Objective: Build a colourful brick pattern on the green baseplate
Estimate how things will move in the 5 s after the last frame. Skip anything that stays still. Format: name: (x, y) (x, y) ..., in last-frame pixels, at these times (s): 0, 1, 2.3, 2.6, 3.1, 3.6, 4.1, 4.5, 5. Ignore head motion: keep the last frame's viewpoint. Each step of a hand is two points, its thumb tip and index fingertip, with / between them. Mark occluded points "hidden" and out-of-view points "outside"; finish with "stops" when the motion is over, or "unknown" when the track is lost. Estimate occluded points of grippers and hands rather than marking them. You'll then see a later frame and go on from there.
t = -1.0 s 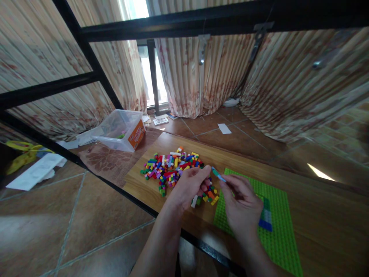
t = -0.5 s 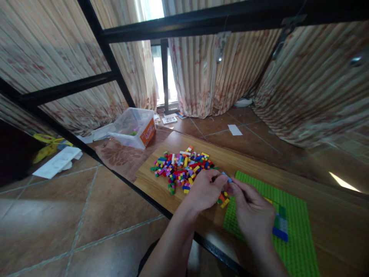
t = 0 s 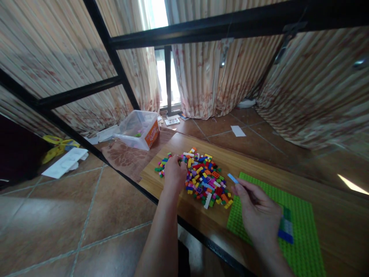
long light blue brick: (233, 178) (226, 184) hidden hidden hidden hidden hidden hidden hidden
yellow brick: hidden hidden (272, 196) (311, 203) (285, 203) (281, 203) stops
left hand: (182, 163)/(185, 161) (191, 159)/(191, 161) (274, 192)/(275, 197) (267, 189)/(273, 185) (266, 195)/(276, 186) (270, 198)/(280, 188) (277, 199)/(280, 188) (275, 199)/(279, 186) (275, 200)/(282, 192)
right hand: (238, 185)/(236, 181) (231, 187)/(228, 185) (278, 201)/(269, 191) (317, 209)/(307, 202) (294, 208)/(286, 202) (290, 208)/(282, 202) stops

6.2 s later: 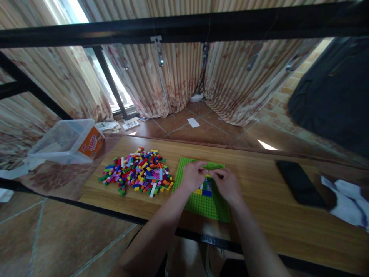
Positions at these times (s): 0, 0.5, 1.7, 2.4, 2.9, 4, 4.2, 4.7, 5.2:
long light blue brick: hidden hidden hidden hidden (158, 175) (187, 169) (206, 162) (212, 168) (204, 171)
left hand: (205, 171)/(208, 165) (205, 170)/(206, 162) (205, 172)/(201, 161) (136, 159)/(135, 155) (130, 158)/(132, 156) (184, 170)/(185, 169) (188, 173)/(190, 168) (194, 177)/(196, 168) (194, 178)/(199, 167)
right hand: (211, 171)/(209, 174) (211, 170)/(208, 173) (210, 172)/(209, 173) (175, 172)/(173, 170) (159, 179)/(158, 174) (191, 172)/(189, 169) (209, 167)/(208, 165) (215, 171)/(214, 169) (207, 174)/(206, 172)

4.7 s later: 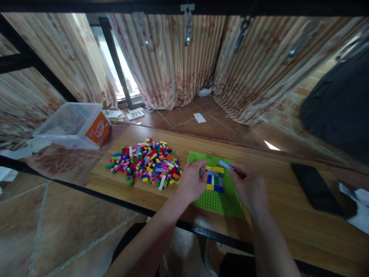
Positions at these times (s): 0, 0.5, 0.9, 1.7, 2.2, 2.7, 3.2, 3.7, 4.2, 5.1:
long light blue brick: (225, 165) (217, 167) (213, 170) stops
left hand: (205, 173)/(208, 163) (205, 174)/(211, 162) (205, 175)/(214, 162) (205, 176)/(214, 162) (205, 177)/(213, 162) (207, 181)/(217, 174) (210, 181)/(216, 175) (212, 182)/(217, 173) (215, 183)/(215, 170) (219, 190)/(216, 175)
right hand: (229, 168)/(227, 166) (220, 171)/(218, 169) (213, 176)/(212, 175) (211, 175)/(211, 163) (212, 177)/(211, 166) (212, 177)/(211, 167) (213, 177)/(211, 166) (217, 163)/(215, 165) (213, 164)/(213, 168) (215, 166)/(216, 169)

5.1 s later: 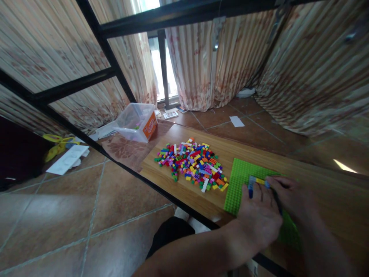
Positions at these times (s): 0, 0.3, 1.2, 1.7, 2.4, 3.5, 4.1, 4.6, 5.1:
orange brick: (220, 182) (220, 182) (220, 180) (232, 173) (231, 170) (230, 168) (294, 187) (285, 188) (280, 189)
left hand: (276, 209)/(270, 190) (274, 210)/(271, 191) (208, 154)/(214, 150) (234, 171)/(236, 175) (229, 166)/(231, 174) (229, 171)/(233, 165) (260, 184)/(272, 172) (258, 187)/(263, 181) (260, 190)/(267, 183)
right hand: (267, 179)/(267, 183) (269, 177)/(267, 181) (218, 182)/(217, 178) (231, 176)/(231, 167) (230, 173)/(229, 168) (241, 172)/(234, 169) (289, 189)/(284, 181) (282, 191)/(276, 187) (278, 191)/(273, 187)

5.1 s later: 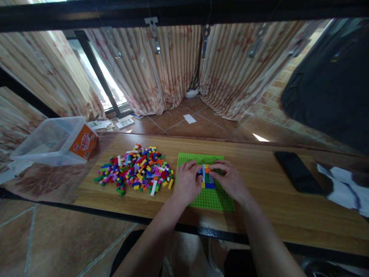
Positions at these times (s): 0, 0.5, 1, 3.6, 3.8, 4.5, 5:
left hand: (199, 176)/(203, 168) (206, 182)/(208, 170) (205, 181)/(207, 170) (173, 182)/(176, 178) (154, 161)/(159, 159) (165, 168)/(167, 167) (162, 169)/(161, 168)
right hand: (210, 172)/(208, 170) (210, 172)/(209, 167) (210, 172)/(208, 167) (159, 167)/(158, 167) (166, 162)/(164, 165) (162, 167)/(164, 166) (166, 167)/(167, 167)

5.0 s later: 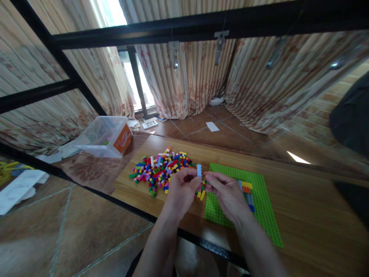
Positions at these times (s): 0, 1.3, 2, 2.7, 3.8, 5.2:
light blue brick: (199, 171) (202, 173) (253, 179) (252, 196) stops
left hand: (203, 178)/(201, 177) (205, 179)/(207, 178) (220, 188)/(223, 183) (233, 197)/(236, 193) (230, 203)/(236, 204) (231, 201)/(236, 198)
right hand: (207, 176)/(204, 176) (205, 180)/(202, 165) (252, 178)/(251, 170) (252, 193)/(250, 188) (246, 194)/(247, 190) (248, 183)/(249, 191)

